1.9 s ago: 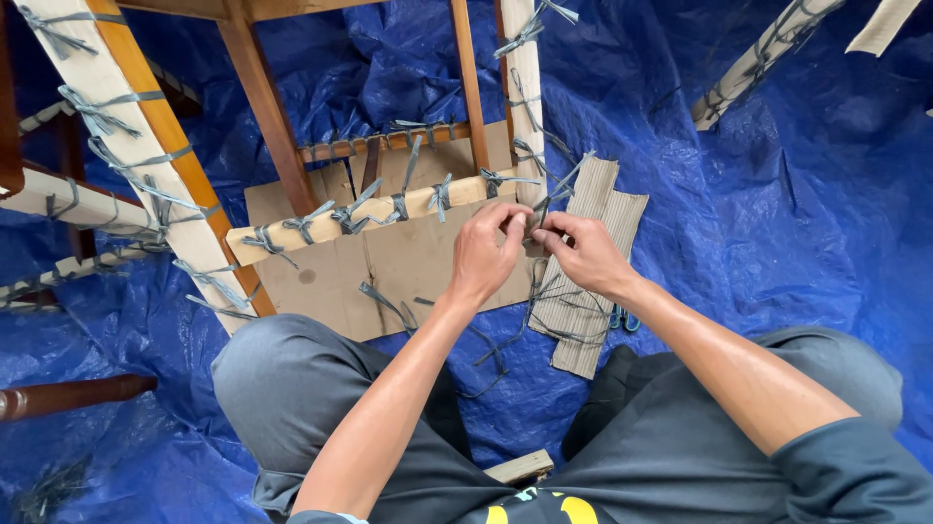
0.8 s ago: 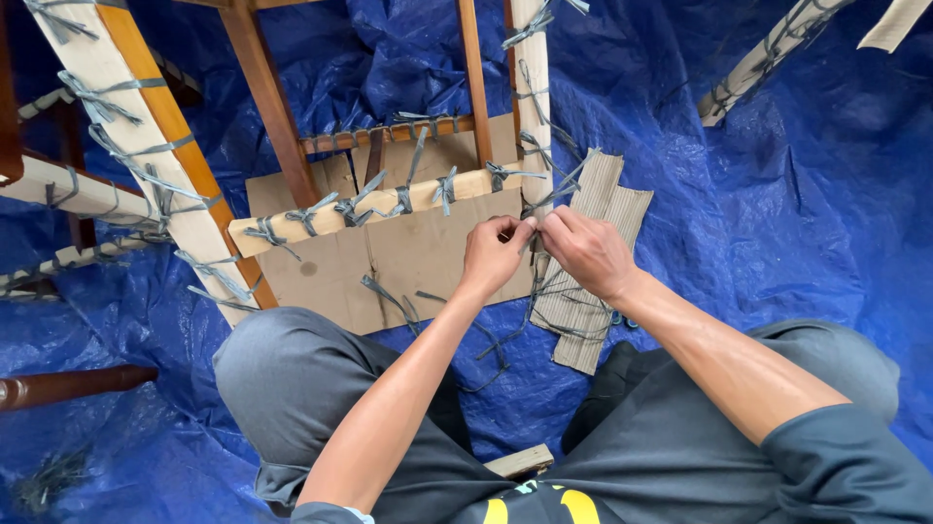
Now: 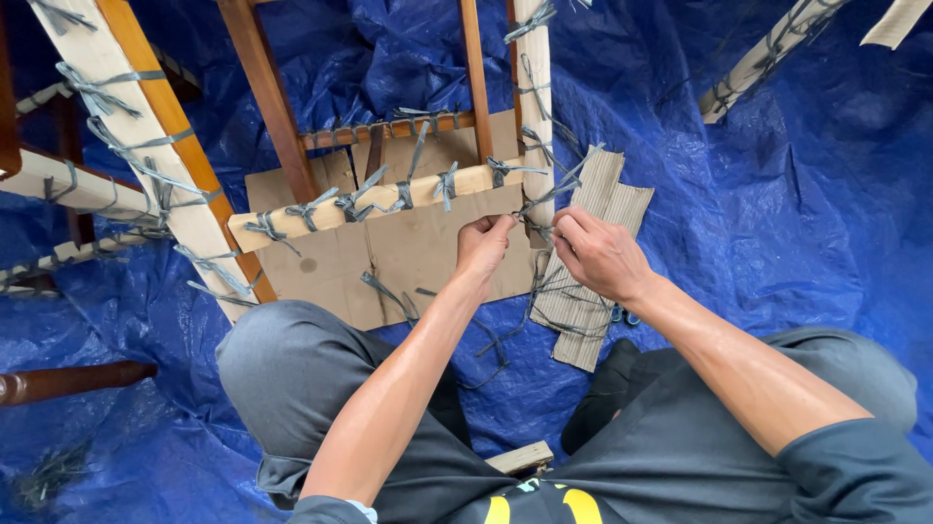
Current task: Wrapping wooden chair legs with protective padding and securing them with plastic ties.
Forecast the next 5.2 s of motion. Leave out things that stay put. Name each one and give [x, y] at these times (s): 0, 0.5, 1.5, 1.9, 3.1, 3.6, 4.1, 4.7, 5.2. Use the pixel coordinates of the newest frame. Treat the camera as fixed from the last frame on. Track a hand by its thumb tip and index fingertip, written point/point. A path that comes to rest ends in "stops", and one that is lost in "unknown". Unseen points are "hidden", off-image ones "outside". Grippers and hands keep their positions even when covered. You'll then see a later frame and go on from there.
bunch of grey plastic ties: [503, 313] [503, 313] [503, 313] [456, 289] [442, 272] [470, 243] [506, 204] [577, 202] [587, 233]
single grey plastic tie: [532, 220] [533, 223] [521, 204] stops
left hand: [513, 217]/[516, 226] [506, 217]/[508, 223] [466, 289]/[448, 279] [471, 299]/[445, 295] [442, 307]/[429, 308] [444, 303]/[434, 300] [463, 295]/[455, 291] [534, 293]/[527, 288] [546, 318]/[546, 295]
right hand: [554, 239]/[562, 233] [562, 241]/[568, 235] [609, 252]/[613, 233] [627, 231]/[629, 220] [598, 229]/[597, 221] [592, 224]/[594, 216] [593, 221]/[594, 211] [597, 214]/[599, 205] [607, 204]/[611, 195]

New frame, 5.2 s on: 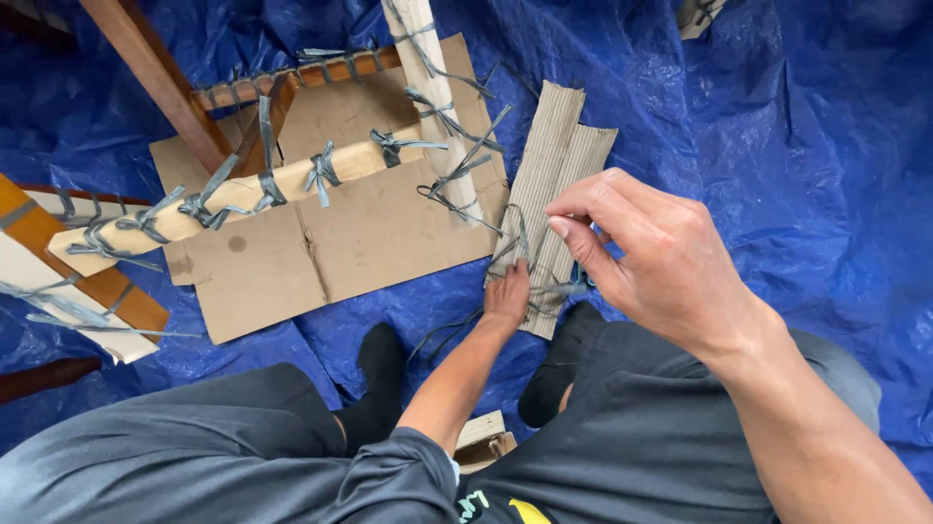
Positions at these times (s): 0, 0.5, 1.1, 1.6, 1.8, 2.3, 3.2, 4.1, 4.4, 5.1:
bunch of grey plastic ties: [522, 279] [507, 262] [522, 249] [567, 253] [573, 263] [575, 285] [371, 256] [365, 222] [378, 198] [610, 188]
left hand: [521, 291]/[521, 266] [498, 264]/[484, 260] [521, 256]/[511, 247] [574, 262]/[566, 258] [572, 273]/[566, 266] [551, 290]/[545, 285] [374, 258]/[379, 240] [323, 167]/[332, 164] [332, 149]/[349, 135] [584, 196]/[563, 165]
right hand: [556, 224]/[561, 212] [565, 229]/[567, 216] [608, 219]/[614, 206] [616, 206]/[617, 192] [622, 206]/[623, 193] [583, 226]/[586, 206] [382, 203]/[370, 212] [348, 135]/[364, 198] [374, 153]/[370, 182] [581, 150]/[584, 161]

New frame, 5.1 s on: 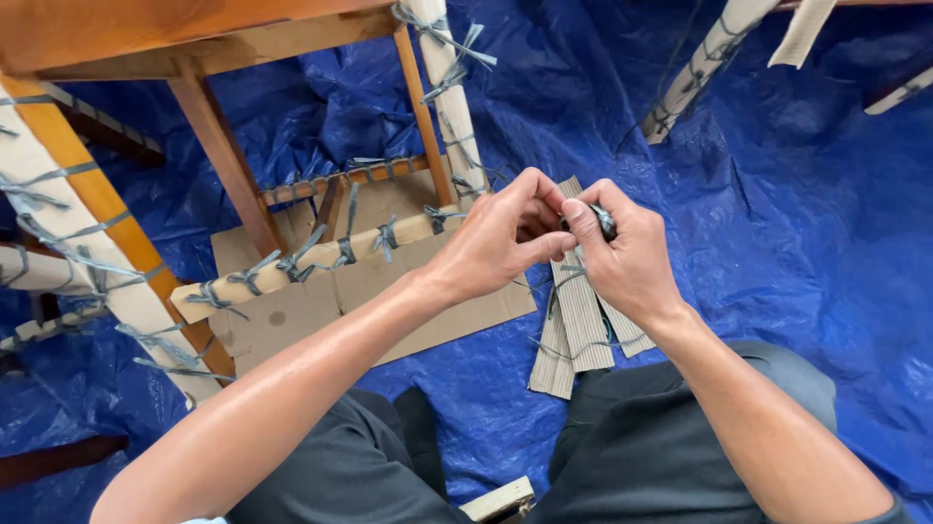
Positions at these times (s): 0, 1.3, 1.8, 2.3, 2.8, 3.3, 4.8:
bunch of grey plastic ties: [586, 224] [587, 195] [577, 184] [620, 183] [568, 237] [584, 264] [541, 209]
left hand: [571, 234]/[554, 216] [527, 211]/[525, 229] [487, 170]/[489, 187] [424, 134]/[423, 145] [410, 282]/[402, 272] [432, 305]/[432, 284] [546, 296]/[497, 163]
right hand: [565, 204]/[568, 213] [590, 152]/[605, 184] [585, 151]/[598, 175] [601, 140]/[600, 153] [560, 235]/[538, 227] [551, 246]/[560, 214] [516, 173]/[515, 186]

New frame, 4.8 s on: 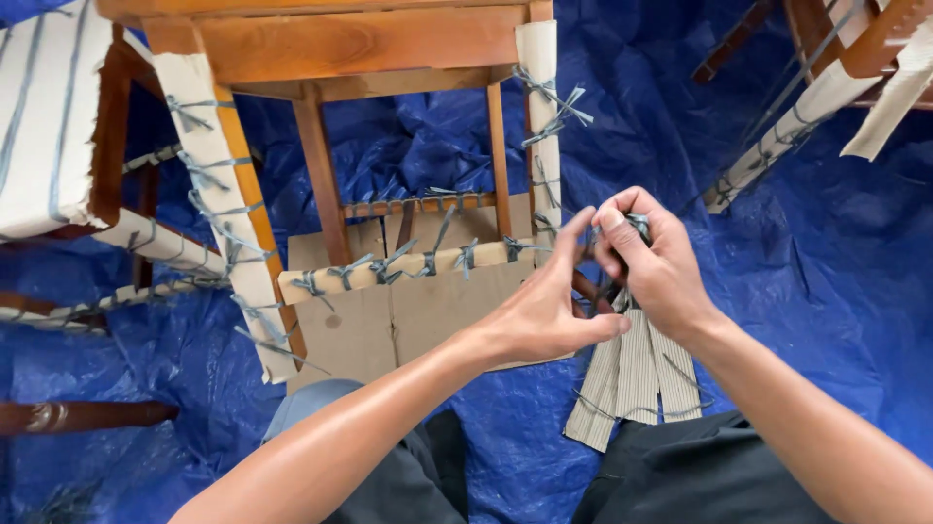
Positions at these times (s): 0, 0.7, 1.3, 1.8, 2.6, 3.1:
wooden chair: [379, 131] [379, 131] [381, 129] [382, 125] [398, 150] [409, 171]
bunch of grey plastic ties: [624, 250] [588, 264] [598, 267] [618, 251] [579, 127] [654, 335]
left hand: [622, 330]/[587, 204] [582, 307]/[578, 281] [262, 185]/[201, 185] [270, 215]/[231, 215] [304, 301]/[257, 298] [308, 318]/[261, 315]
right hand: [604, 215]/[601, 226] [567, 242]/[569, 245] [585, 211]/[581, 226] [602, 194]/[599, 208] [558, 53]/[578, 54] [637, 318]/[659, 287]

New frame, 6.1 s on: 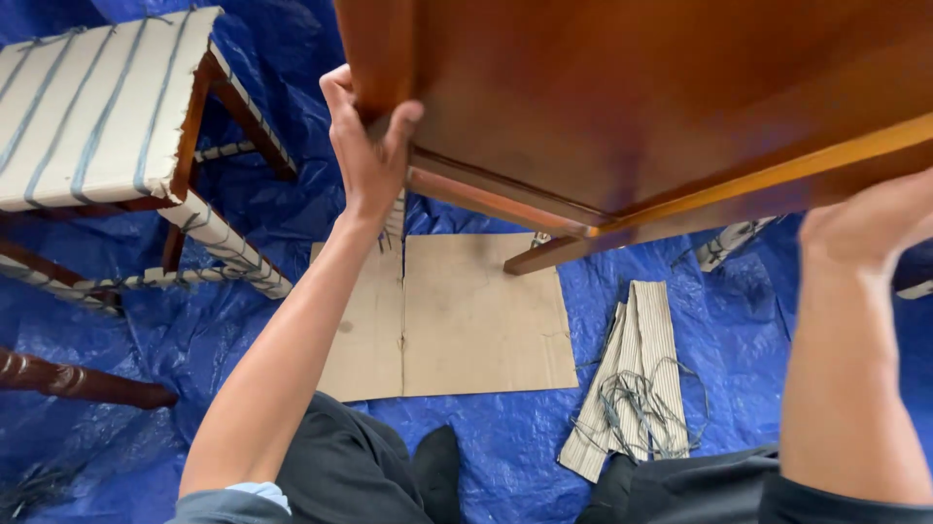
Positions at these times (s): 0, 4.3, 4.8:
wooden chair: [612, 124] [443, 230] [434, 180]
left hand: [429, 104]/[375, 78] [90, 443]/[82, 420] [62, 56]/[58, 39]

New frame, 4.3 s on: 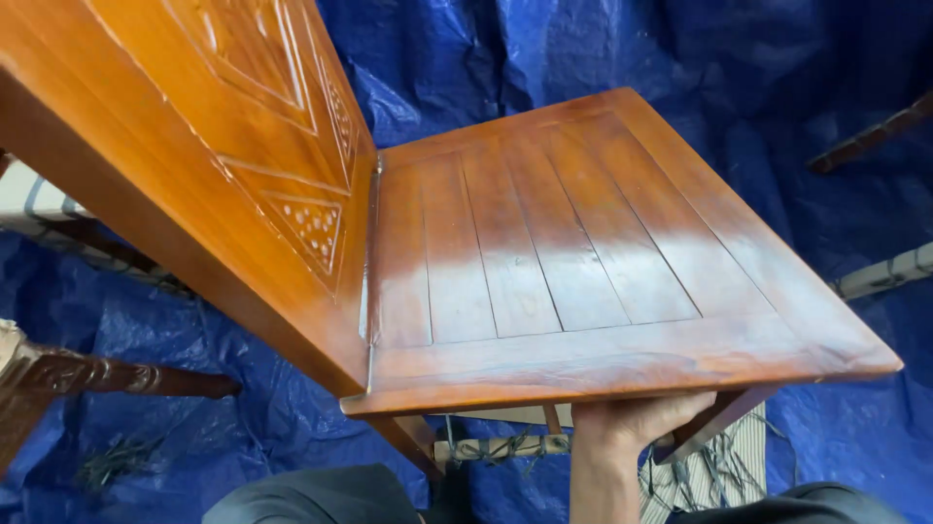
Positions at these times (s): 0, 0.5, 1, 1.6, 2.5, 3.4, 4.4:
wooden chair: [488, 262] [472, 249] [491, 226] [474, 242] [476, 230] [485, 263] [486, 202]
left hand: [106, 486]/[98, 462] outside unknown
right hand: [714, 403]/[681, 338] [701, 356]/[680, 290] [678, 333]/[669, 261] [926, 355]/[912, 336] [772, 198]/[761, 143] [820, 249]/[842, 170] [798, 133]/[784, 95]

